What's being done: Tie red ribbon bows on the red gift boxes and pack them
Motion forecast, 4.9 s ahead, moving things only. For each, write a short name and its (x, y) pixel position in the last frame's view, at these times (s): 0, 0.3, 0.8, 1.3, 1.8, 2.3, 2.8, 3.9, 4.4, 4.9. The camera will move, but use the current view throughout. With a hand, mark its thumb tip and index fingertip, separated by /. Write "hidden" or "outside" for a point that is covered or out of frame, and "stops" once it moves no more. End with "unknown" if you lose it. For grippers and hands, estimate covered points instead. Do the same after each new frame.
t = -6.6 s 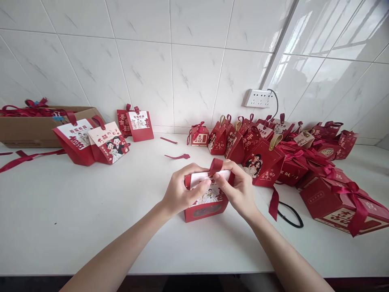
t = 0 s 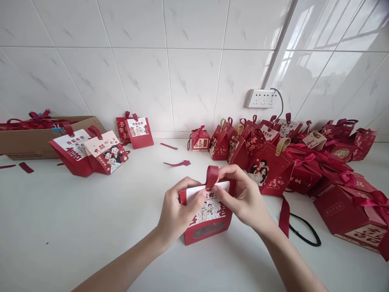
red gift box with white wedding card and window: (207, 211) (206, 211) (205, 211) (211, 184) (216, 213) (212, 170) (302, 185) (235, 260) (228, 273) (213, 170)
left hand: (205, 189)/(203, 194) (204, 187)/(202, 194) (207, 182)/(202, 188) (191, 120)/(212, 157) (228, 193)/(242, 170) (215, 137)/(192, 153) unknown
right hand: (214, 186)/(216, 179) (213, 184)/(214, 173) (213, 171)/(212, 175) (211, 131)/(215, 141) (253, 142)/(242, 149) (233, 122)/(227, 129) (291, 92)/(246, 115) (214, 127)/(217, 136) (256, 91)/(260, 113) (227, 123)/(224, 126)

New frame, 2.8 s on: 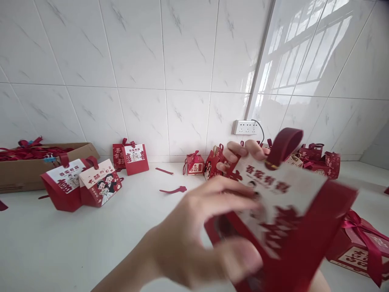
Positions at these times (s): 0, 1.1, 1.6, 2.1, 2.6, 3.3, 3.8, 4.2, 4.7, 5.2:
red gift box with white wedding card and window: (281, 223) outside outside (215, 205) (212, 213) (211, 212) stops
left hand: (267, 247)/(267, 205) (253, 219)/(258, 221) outside/(243, 276) (208, 170)/(206, 171) (201, 166)/(201, 162) (203, 172)/(203, 166) (202, 173)/(199, 178) (202, 172)/(205, 170) (201, 172)/(203, 172) (202, 173)/(201, 173)
right hand: (264, 146)/(236, 156) (210, 157)/(213, 166) (241, 137)/(247, 154) (222, 165)/(220, 164) (213, 167)/(220, 168) (216, 170)/(216, 166) (212, 172)/(210, 166) (212, 173)/(208, 161) (213, 173)/(206, 167) (218, 168)/(206, 165)

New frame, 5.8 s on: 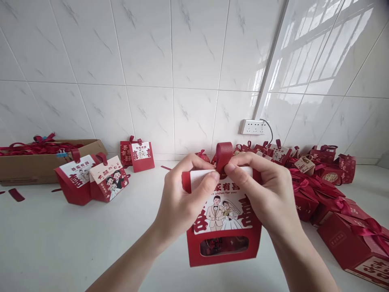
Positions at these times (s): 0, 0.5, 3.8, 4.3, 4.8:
left hand: (215, 171)/(213, 178) (232, 184)/(229, 189) unknown
right hand: (227, 164)/(224, 172) (236, 167)/(238, 170) unknown

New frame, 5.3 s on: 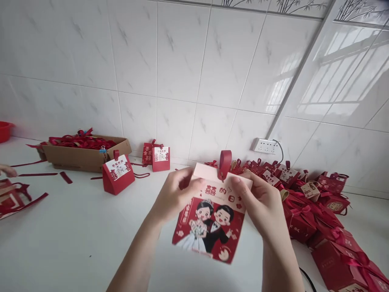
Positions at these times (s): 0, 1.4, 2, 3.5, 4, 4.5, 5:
red gift box with pink top and cartoon couple: (211, 213) (228, 229) (231, 223) (227, 215) (226, 215) (221, 222) (219, 221)
left hand: (204, 180)/(202, 189) (228, 189)/(221, 190) (186, 160)/(192, 166) (224, 187)/(224, 191) (223, 188)/(223, 194) (222, 189)/(228, 196) (220, 192)/(226, 197)
right hand: (233, 179)/(230, 187) (239, 187)/(239, 200) (243, 182)/(243, 191) (237, 182)/(246, 172) (236, 185)/(247, 170) (233, 193)/(225, 186) (232, 196)/(226, 190)

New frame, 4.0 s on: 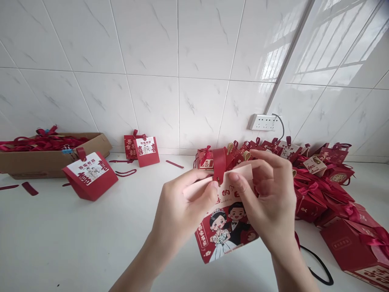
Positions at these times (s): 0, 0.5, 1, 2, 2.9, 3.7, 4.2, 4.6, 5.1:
red gift box with pink top and cartoon couple: (224, 215) (217, 226) (215, 224) (216, 222) (218, 226) (218, 227) (216, 221) (219, 229) (216, 193)
left hand: (215, 184)/(216, 192) (214, 186)/(223, 194) (212, 189)/(221, 196) (212, 188)/(217, 198) (212, 188)/(212, 206) (212, 189)/(218, 200) (213, 188)/(218, 201) (213, 190)/(219, 200) (211, 186)/(217, 193)
right hand: (234, 176)/(249, 153) (231, 189)/(218, 181) (229, 193)/(219, 186) (226, 191)/(223, 192) (229, 194)/(226, 191) (226, 191)/(222, 191) (227, 190)/(223, 196) (228, 191)/(220, 193) (227, 186)/(226, 197)

